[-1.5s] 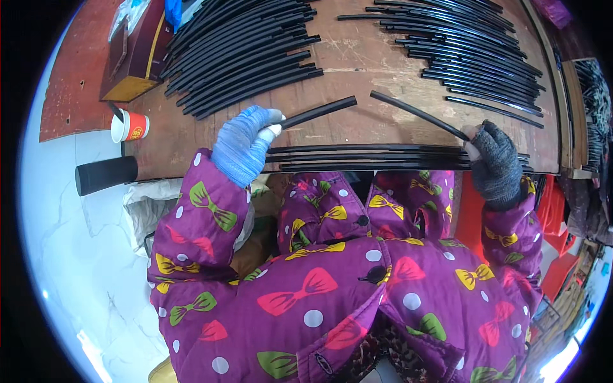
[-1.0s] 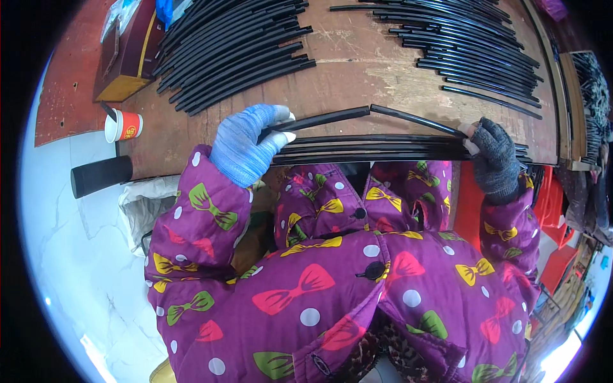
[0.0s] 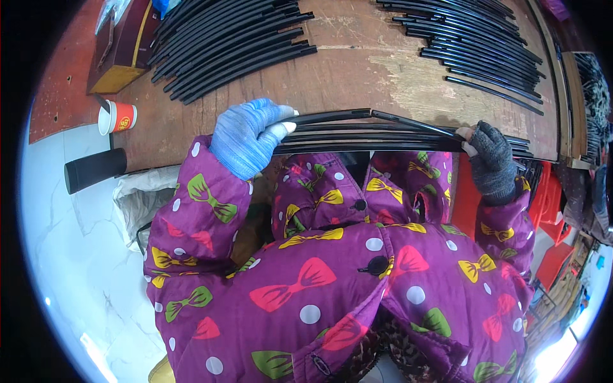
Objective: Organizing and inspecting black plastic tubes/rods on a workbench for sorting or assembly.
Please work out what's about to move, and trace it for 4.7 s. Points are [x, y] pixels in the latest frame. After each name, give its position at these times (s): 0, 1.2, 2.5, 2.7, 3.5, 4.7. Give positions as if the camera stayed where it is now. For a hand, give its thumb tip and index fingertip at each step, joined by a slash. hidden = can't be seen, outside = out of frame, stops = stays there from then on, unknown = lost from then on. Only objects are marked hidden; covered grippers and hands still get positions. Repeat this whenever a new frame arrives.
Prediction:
matte black tube: [303, 120] [305, 123] [306, 117] [297, 118] [356, 128] [339, 100]
glossy black rod: [436, 129] [444, 121] [438, 128] [441, 126] [483, 141] [475, 112]
matte black tube: [249, 70] [249, 70] [249, 70] [249, 70] [249, 70] [244, 84]
left hand: [282, 126]/[288, 114] [289, 128]/[296, 113] [300, 120]/[302, 106] [274, 113]/[277, 107] [272, 127]/[275, 122] [243, 89]/[241, 70]
right hand: [468, 146]/[463, 130] [493, 114]/[497, 97] [503, 134]/[491, 124] [517, 135]/[506, 127] [493, 134]/[488, 133] [506, 115]/[503, 97]

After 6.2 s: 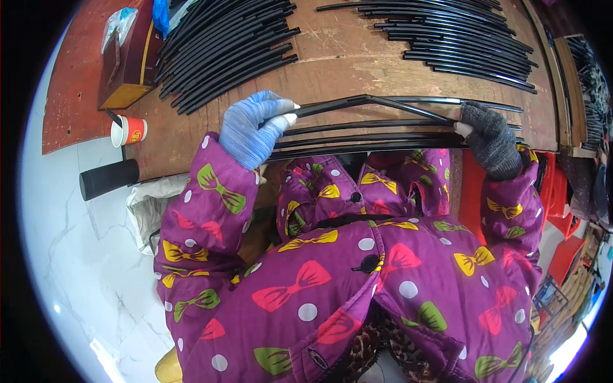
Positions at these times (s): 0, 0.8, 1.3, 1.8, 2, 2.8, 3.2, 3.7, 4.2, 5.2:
matte black tube: [299, 113] [303, 123] [300, 122] [278, 135] [297, 125] [307, 128] [327, 131] [320, 132] hidden hidden
glossy black rod: [431, 115] [424, 108] [448, 103] [392, 127] [432, 114] [437, 122] [455, 124] [460, 125] hidden hidden
matte black tube: [236, 82] [236, 82] [236, 82] [236, 82] [236, 82] [236, 82] [236, 82] [236, 82] [240, 89] [291, 110]
glossy black rod: [486, 79] [486, 79] [486, 79] [486, 79] [486, 79] [486, 79] [486, 79] [486, 79] [484, 78] [432, 106]
left hand: [289, 120]/[293, 109] [297, 128]/[303, 117] [288, 129]/[295, 118] [327, 138]/[331, 125] [285, 127]/[285, 117] [279, 134]/[282, 125] [275, 143]/[278, 134] [255, 144]/[257, 138] [245, 94]/[241, 80] [289, 114]/[288, 101]
right hand: [458, 128]/[452, 115] [425, 119]/[420, 97] [526, 104]/[512, 101] [418, 135]/[403, 130] [490, 118]/[476, 111] [504, 125]/[494, 119] [507, 125]/[500, 121] [536, 132]/[532, 129] [492, 87]/[488, 68] [450, 115]/[447, 102]

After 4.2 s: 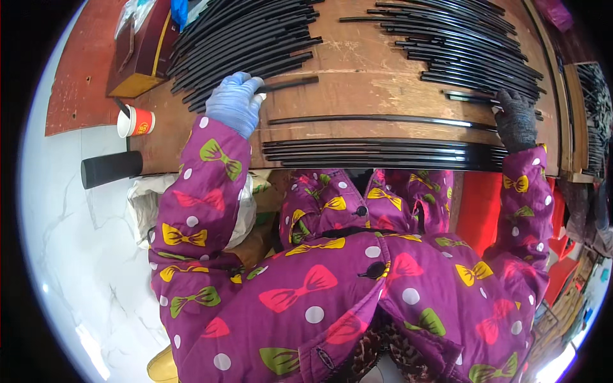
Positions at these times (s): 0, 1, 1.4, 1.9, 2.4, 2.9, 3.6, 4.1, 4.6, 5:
matte black tube: [257, 91] [308, 118] [310, 131] [310, 141] [320, 143] [318, 147] [317, 144] [352, 140] hidden hidden
glossy black rod: [495, 103] [446, 129] [437, 137] [439, 136] [438, 144] [434, 147] [447, 147] [478, 151] hidden hidden
glossy black rod: hidden [489, 102] [489, 102] [489, 102] [489, 102] [489, 102] [489, 102] [489, 102] [493, 104] [474, 105]
left hand: [259, 95]/[257, 81] [303, 121]/[303, 108] [306, 133]/[309, 121] [299, 145]/[305, 134] [321, 154]/[324, 142] [324, 150]/[323, 137] [299, 145]/[300, 140] [288, 144]/[291, 138] [268, 122]/[264, 111] [263, 133]/[256, 114]
right hand: [501, 111]/[498, 92] [460, 137]/[458, 124] [451, 146]/[448, 132] [486, 123]/[488, 104] [499, 146]/[488, 141] [493, 144]/[481, 143] [510, 154]/[503, 147] [544, 164]/[541, 160] [497, 110]/[494, 95] [496, 122]/[485, 97]

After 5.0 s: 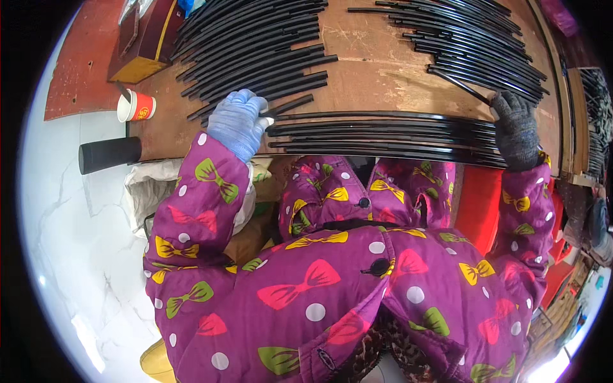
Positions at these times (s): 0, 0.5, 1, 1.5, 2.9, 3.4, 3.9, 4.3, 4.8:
matte black tube: [259, 118] [294, 120] [354, 140] [366, 128] [348, 122] [337, 123] [353, 137] [339, 137] [341, 134]
glossy black rod: [481, 98] [429, 126] [455, 148] [521, 156] [509, 145] [503, 147] [503, 142] [488, 142] [476, 142]
left hand: [266, 121]/[260, 102] [288, 122]/[294, 110] [321, 142]/[329, 133] [298, 141]/[308, 131] [283, 128]/[282, 120] [272, 131]/[278, 131] [281, 137]/[283, 134] [260, 139]/[266, 137] [273, 137]/[273, 135]
right hand: [500, 118]/[490, 93] [452, 140]/[449, 126] [412, 156]/[405, 137] [504, 139]/[503, 140] [484, 127]/[474, 122] [478, 136]/[470, 141] [518, 144]/[512, 141] [540, 153]/[539, 148] [540, 151]/[537, 148]

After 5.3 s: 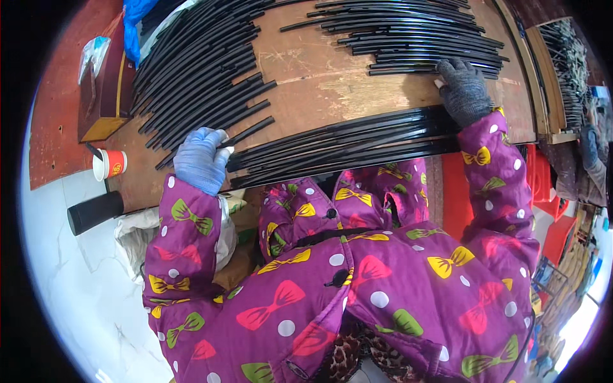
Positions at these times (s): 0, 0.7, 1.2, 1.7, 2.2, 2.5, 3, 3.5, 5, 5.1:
matte black tube: [226, 145] [258, 143] [262, 154] [276, 155] [318, 139] [353, 114] [368, 118] [300, 106] [288, 146] [289, 144]
glossy black rod: [436, 70] [409, 114] [397, 128] [408, 121] [457, 126] [458, 131] [442, 117] [451, 119] [429, 116] [423, 116]
left hand: [228, 149]/[222, 135] [260, 149]/[257, 136] [276, 154]/[277, 140] [280, 160]/[281, 146] [277, 137]/[283, 127] [322, 109]/[327, 102] [347, 114]/[353, 106] [263, 102]/[265, 96] [250, 163]/[254, 159] [253, 160]/[257, 154]
right hand: [441, 82]/[440, 64] [424, 120]/[416, 105] [397, 139]/[390, 124] [464, 98]/[471, 81] [452, 112]/[454, 116] [442, 121]/[444, 118] [407, 126]/[407, 119] [434, 113]/[433, 108] [485, 118]/[478, 113] [479, 119]/[471, 113]

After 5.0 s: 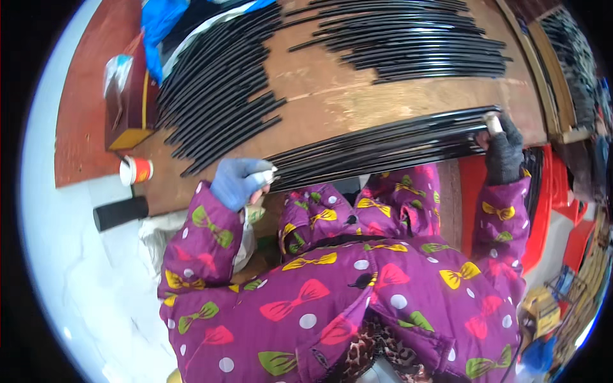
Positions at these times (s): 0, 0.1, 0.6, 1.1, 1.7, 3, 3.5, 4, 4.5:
matte black tube: [302, 158] [304, 156] [307, 155] [302, 141] [303, 132] stops
glossy black rod: [431, 123] [425, 123] [451, 118] [434, 104] [419, 101] stops
matte black tube: [233, 144] [233, 144] [233, 144] [233, 144] [237, 147] [289, 156] [301, 166] [294, 167] [301, 168]
glossy black rod: [441, 79] [441, 79] [441, 79] [441, 79] [444, 83] [418, 141] [421, 149] [427, 137] [422, 136]
left hand: [267, 175]/[272, 171] [270, 171]/[274, 166] [246, 170]/[250, 166] [248, 161]/[247, 156] [241, 148]/[238, 134] [290, 162]/[292, 147] [299, 171]/[302, 156] [292, 171]/[296, 160] [305, 176]/[307, 164]
right hand: [491, 121]/[484, 117] [485, 122]/[477, 117] [523, 106]/[518, 105] [490, 91]/[491, 80] [449, 88]/[438, 70] [432, 148]/[428, 135] [427, 155]/[420, 145] [489, 124]/[486, 114] [481, 116]/[471, 114]

